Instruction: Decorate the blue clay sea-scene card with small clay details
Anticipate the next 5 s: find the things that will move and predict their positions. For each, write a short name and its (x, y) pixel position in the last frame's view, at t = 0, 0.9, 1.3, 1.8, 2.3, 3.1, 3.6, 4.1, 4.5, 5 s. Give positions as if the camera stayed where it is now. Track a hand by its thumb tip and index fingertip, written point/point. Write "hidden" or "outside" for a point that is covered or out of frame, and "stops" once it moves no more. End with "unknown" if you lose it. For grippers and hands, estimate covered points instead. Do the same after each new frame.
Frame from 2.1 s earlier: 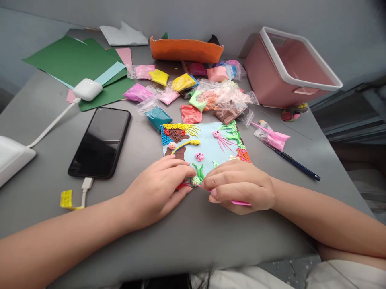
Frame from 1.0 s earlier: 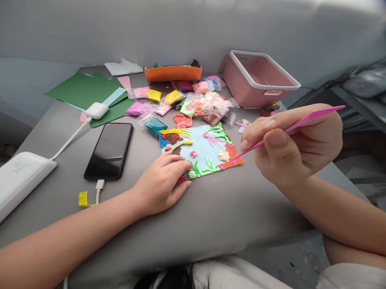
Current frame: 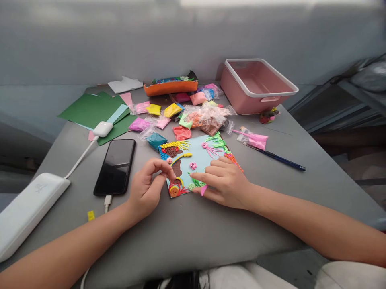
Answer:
blue clay sea-scene card: (199, 163) (199, 163) (199, 163) (201, 164) (201, 168) (207, 177) stops
pink sculpting tool: (205, 189) (207, 196) (208, 176) (209, 154) (230, 134) (209, 163) (213, 169) (207, 163) (203, 167) (201, 169)
left hand: (165, 171)/(169, 174) (155, 155)/(154, 156) (171, 167)/(168, 159) (179, 178)/(173, 156) (172, 193)/(166, 171) (181, 202)/(187, 199) (180, 197)/(180, 196) (183, 203)/(184, 195) (188, 215)/(192, 200) (188, 215)/(192, 198)
right hand: (193, 190)/(193, 180) (190, 197)/(191, 183) (220, 148)/(210, 149) (217, 155)/(198, 151) (222, 143)/(212, 140) (195, 171)/(201, 172) (206, 176)/(201, 179) (201, 169)/(206, 157) (200, 172)/(201, 158) (200, 172)/(199, 162)

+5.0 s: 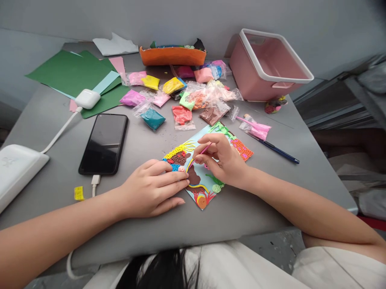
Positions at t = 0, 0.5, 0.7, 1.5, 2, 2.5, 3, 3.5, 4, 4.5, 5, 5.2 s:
right hand: (199, 156)/(199, 145) (198, 155)/(199, 141) (198, 155)/(200, 140) (200, 152)/(201, 134) (200, 154)/(198, 132) (200, 156)/(196, 131) (200, 155)/(197, 129) stops

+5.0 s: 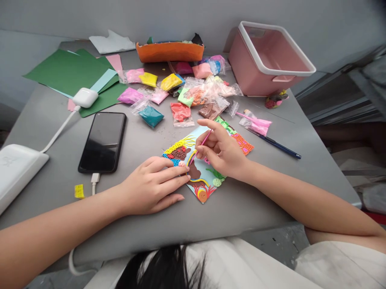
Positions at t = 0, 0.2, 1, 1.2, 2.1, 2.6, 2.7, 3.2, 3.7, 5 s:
left hand: (181, 194)/(188, 177) (181, 194)/(188, 177) (182, 194)/(188, 177) (183, 194)/(188, 177) (185, 200)/(184, 188) stops

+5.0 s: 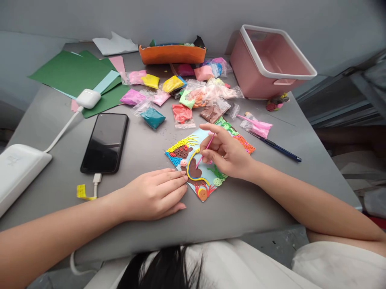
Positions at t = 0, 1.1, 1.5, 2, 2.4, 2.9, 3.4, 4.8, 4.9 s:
pink sculpting tool: (206, 149) (206, 145) (205, 147) (207, 141) (206, 141) (207, 142) (207, 141) (204, 145) (206, 143)
right hand: (204, 152)/(198, 129) (202, 152)/(198, 126) (202, 149)/(199, 123) (202, 147)/(199, 122) (202, 146)/(200, 121) (202, 147)/(199, 122) (202, 146)/(200, 126) (201, 148)/(199, 130) (200, 149)/(200, 131)

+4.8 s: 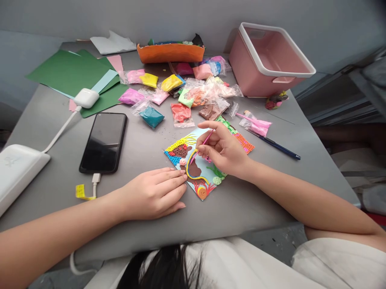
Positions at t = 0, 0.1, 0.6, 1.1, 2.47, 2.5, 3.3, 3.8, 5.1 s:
pink sculpting tool: (203, 144) (205, 142) (204, 142) (204, 149) (206, 151) (206, 151) (222, 134) (213, 188) hidden
left hand: (186, 202)/(185, 189) (185, 202)/(185, 189) (185, 202)/(185, 189) (185, 202)/(185, 190) (185, 201)/(185, 189) (185, 201)/(185, 189) (186, 202)/(185, 190) (184, 200)/(183, 191) (180, 194)/(178, 191)
right hand: (200, 147)/(199, 129) (200, 148)/(199, 130) (199, 148)/(198, 131) (200, 151)/(198, 134) (202, 153)/(198, 137) (202, 153)/(198, 137) (214, 128)/(218, 114) (205, 176)/(195, 171) (233, 127)/(221, 121)

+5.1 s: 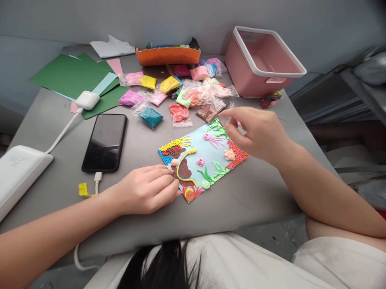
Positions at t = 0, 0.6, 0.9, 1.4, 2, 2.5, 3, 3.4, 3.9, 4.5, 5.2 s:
blue clay sea-scene card: (203, 158) (203, 157) (202, 155) (203, 156) (201, 159) (202, 161) (207, 167) (208, 165) (207, 166) stops
pink sculpting tool: hidden (237, 125) (240, 124) (239, 127) hidden hidden (255, 143) stops
left hand: (179, 189)/(178, 187) (186, 204)/(190, 194) (182, 195)/(184, 192) (163, 151)/(165, 142) (163, 153)/(165, 143) (165, 154)/(169, 142) (183, 181)/(183, 179) (189, 193)/(187, 186) (191, 194)/(189, 185) (189, 193)/(190, 188) (179, 189)/(183, 193)
right hand: (229, 126)/(218, 120) (242, 127)/(237, 126) (247, 128)/(240, 128) (245, 134)/(240, 134) (228, 142)/(230, 141) (225, 140)/(228, 138) (232, 140)/(242, 142) (226, 119)/(237, 124) (218, 122)/(231, 126) (212, 146)/(214, 144) (198, 171)/(194, 166)

